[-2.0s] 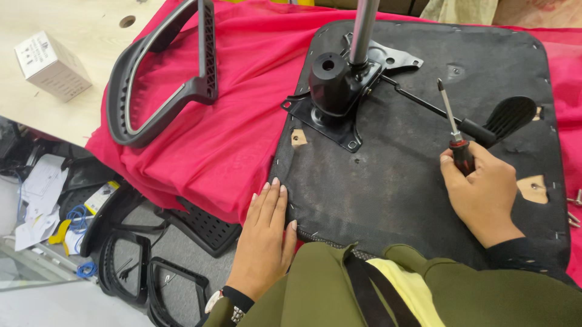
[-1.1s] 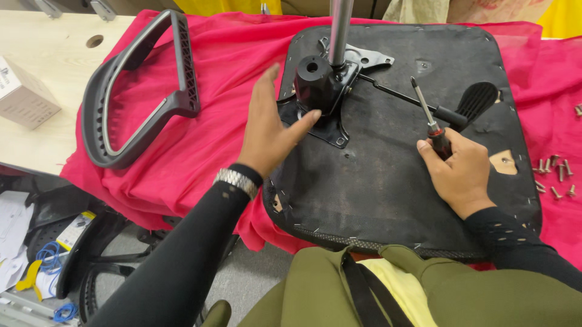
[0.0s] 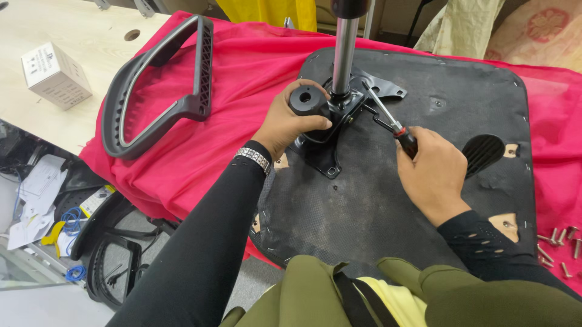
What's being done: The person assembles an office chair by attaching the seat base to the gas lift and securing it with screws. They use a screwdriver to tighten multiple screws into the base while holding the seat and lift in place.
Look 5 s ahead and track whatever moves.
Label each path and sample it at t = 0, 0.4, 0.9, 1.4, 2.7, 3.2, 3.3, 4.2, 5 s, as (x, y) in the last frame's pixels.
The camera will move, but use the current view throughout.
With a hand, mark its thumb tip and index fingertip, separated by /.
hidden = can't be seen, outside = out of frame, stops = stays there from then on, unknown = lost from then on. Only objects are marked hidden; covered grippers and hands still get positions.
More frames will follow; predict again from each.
red and black screwdriver: (399, 130) (394, 124) (388, 112) (336, 97) (273, 146) (267, 160) stops
black seat mechanism with gas lift: (336, 107) (342, 102) (337, 80) (337, 57) (317, 53) stops
grey loop armrest with silver trim: (159, 86) (159, 86) (159, 86) (159, 86) (159, 86) (145, 85) (143, 87) (128, 88) (145, 78)
left hand: (326, 125)/(322, 97) (320, 118)/(325, 87) (306, 91)/(318, 60) (300, 56)/(318, 25) (227, 101)/(224, 78) (185, 116)/(171, 107) (186, 118)/(171, 109) (180, 140)/(160, 138) (177, 119)/(164, 109)
right hand: (397, 141)/(408, 135) (392, 138)/(400, 137) (382, 132)/(389, 133) (336, 122)/(352, 92) (282, 159)/(278, 141) (281, 169)/(277, 154) (278, 168)/(275, 154) (277, 161)/(275, 151) (277, 163)/(275, 152)

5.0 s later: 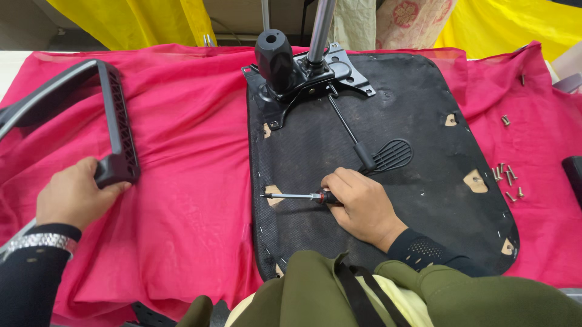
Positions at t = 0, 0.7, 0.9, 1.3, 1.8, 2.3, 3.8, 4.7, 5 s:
red and black screwdriver: (317, 196) (312, 194) (312, 193) (312, 197) (325, 192) (456, 136) (482, 133) (427, 141) (425, 135)
grey loop armrest with silver trim: (50, 145) (37, 122) (81, 181) (122, 193) (127, 187) (119, 183) stops
left hand: (127, 186)/(97, 180) (114, 189)/(76, 190) (164, 216)/(128, 218) (206, 224)/(176, 222) (222, 204)/(184, 178) (307, 186)/(300, 154) (304, 164)/(287, 140) (307, 166)/(286, 133) (306, 165)/(287, 133)
right hand: (330, 197)/(327, 187) (326, 197)/(324, 186) (326, 199)/(325, 188) (328, 203)/(327, 192) (337, 203)/(335, 192) (429, 148)/(432, 145) (463, 122)/(465, 119) (413, 157)/(419, 139) (411, 156)/(416, 138)

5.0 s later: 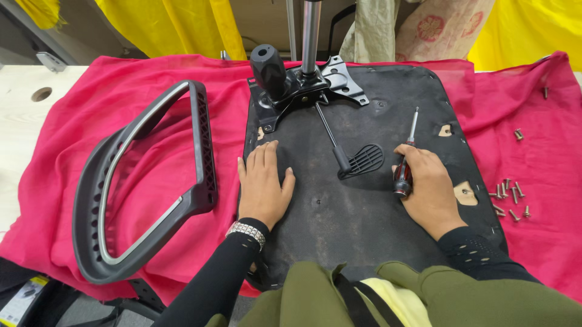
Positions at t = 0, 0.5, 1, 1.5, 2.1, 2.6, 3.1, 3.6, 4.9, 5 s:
red and black screwdriver: (408, 150) (407, 157) (409, 156) (408, 153) (409, 154) (355, 100) (326, 108) (346, 108) (447, 158) (449, 156)
black seat mechanism with gas lift: (306, 84) (306, 84) (305, 88) (307, 87) (309, 87) (305, 86) (297, 86) (314, 84) (330, 86) (330, 86)
left hand: (289, 171)/(273, 140) (280, 159)/(265, 135) (293, 131)/(264, 87) (302, 101)/(261, 76) (297, 83)/(264, 70) (290, 81)/(246, 63) (287, 81)/(270, 67) (305, 78)/(286, 58) (276, 159)/(245, 147) (276, 158)/(247, 146)
right hand: (394, 170)/(399, 152) (394, 172)/(398, 153) (394, 174)/(399, 153) (394, 173)/(397, 153) (394, 173)/(399, 154) (335, 108)/(352, 90) (313, 122)/(316, 105) (331, 126)/(335, 106) (417, 167)/(446, 147) (417, 167)/(449, 148)

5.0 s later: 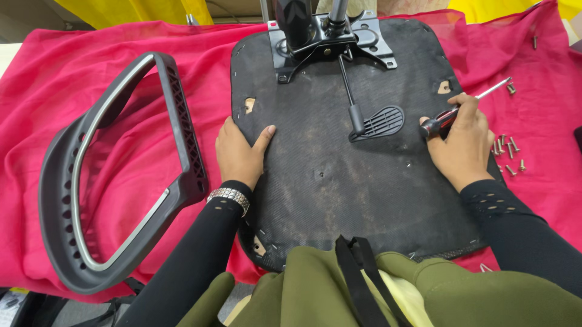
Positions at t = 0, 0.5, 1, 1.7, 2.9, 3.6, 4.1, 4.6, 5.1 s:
red and black screwdriver: (457, 110) (457, 113) (460, 113) (458, 112) (466, 132) (427, 99) stops
left hand: (273, 130)/(237, 120) (271, 134)/(231, 122) (276, 135)/(238, 109) (290, 138)/(257, 105) (288, 141)/(259, 107) (288, 141)/(260, 107) (288, 141)/(262, 109) (256, 144)/(246, 112) (196, 174)/(163, 165)
right hand: (423, 125)/(456, 101) (423, 127)/(457, 102) (424, 127)/(456, 104) (423, 128)/(453, 104) (450, 137)/(459, 118) (413, 117)/(418, 95) (414, 120)/(416, 96) (413, 118)/(414, 94) (414, 126)/(414, 95)

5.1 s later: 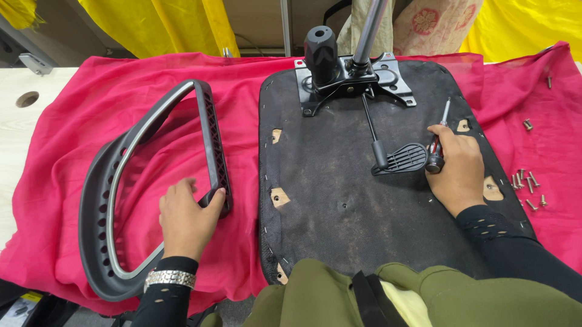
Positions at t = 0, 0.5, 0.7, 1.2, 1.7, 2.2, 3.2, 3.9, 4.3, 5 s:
red and black screwdriver: (440, 135) (441, 135) (440, 135) (437, 136) (431, 135) (432, 135) (435, 139) (436, 135) (438, 136) (420, 164)
black seat mechanism with gas lift: (353, 77) (353, 77) (353, 77) (353, 77) (353, 77) (353, 77) (352, 81) (350, 106) (354, 117) (359, 126)
left hand: (223, 193)/(193, 182) (236, 214)/(209, 199) (230, 224)/(214, 201) (217, 213)/(189, 184) (269, 261)/(255, 258) (266, 268)/(270, 260) (370, 106)/(352, 104) (360, 124)/(373, 139) (365, 139)/(378, 152) (319, 111)/(316, 70)
right hand: (431, 158)/(431, 130) (431, 160)/(431, 130) (433, 160)/(431, 129) (430, 159)/(428, 133) (428, 154)/(427, 137) (429, 153)/(428, 136) (427, 165)/(425, 133) (429, 159)/(429, 126) (431, 158)/(432, 126) (395, 172)/(408, 154)

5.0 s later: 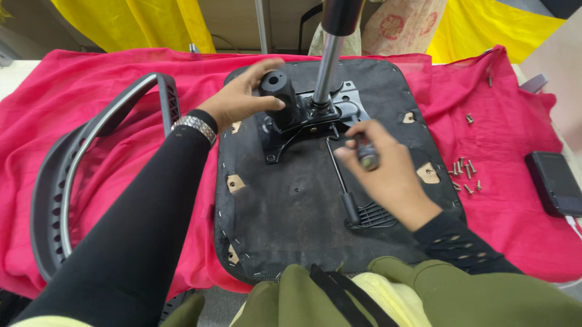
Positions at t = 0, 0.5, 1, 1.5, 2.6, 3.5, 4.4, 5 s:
red and black screwdriver: (364, 147) (363, 154) (321, 163) (414, 149) (426, 87) (381, 23) (391, 33) (366, 22)
black seat mechanism with gas lift: (316, 116) (322, 120) (310, 112) (331, 110) (317, 128) (329, 107) (332, 120) (325, 119)
left hand: (278, 101)/(276, 65) (305, 116)/(290, 85) (286, 98)/(283, 68) outside (303, 127)/(286, 120) (336, 127)/(330, 130) (356, 143)/(327, 120) (363, 144)/(336, 123)
right hand: (342, 154)/(353, 139) (353, 160)/(354, 144) (302, 182)/(313, 160) (389, 145)/(403, 136) (399, 81)/(408, 73) (340, 20)/(368, 10) (371, 20)/(359, 17) (369, 10)/(347, 16)

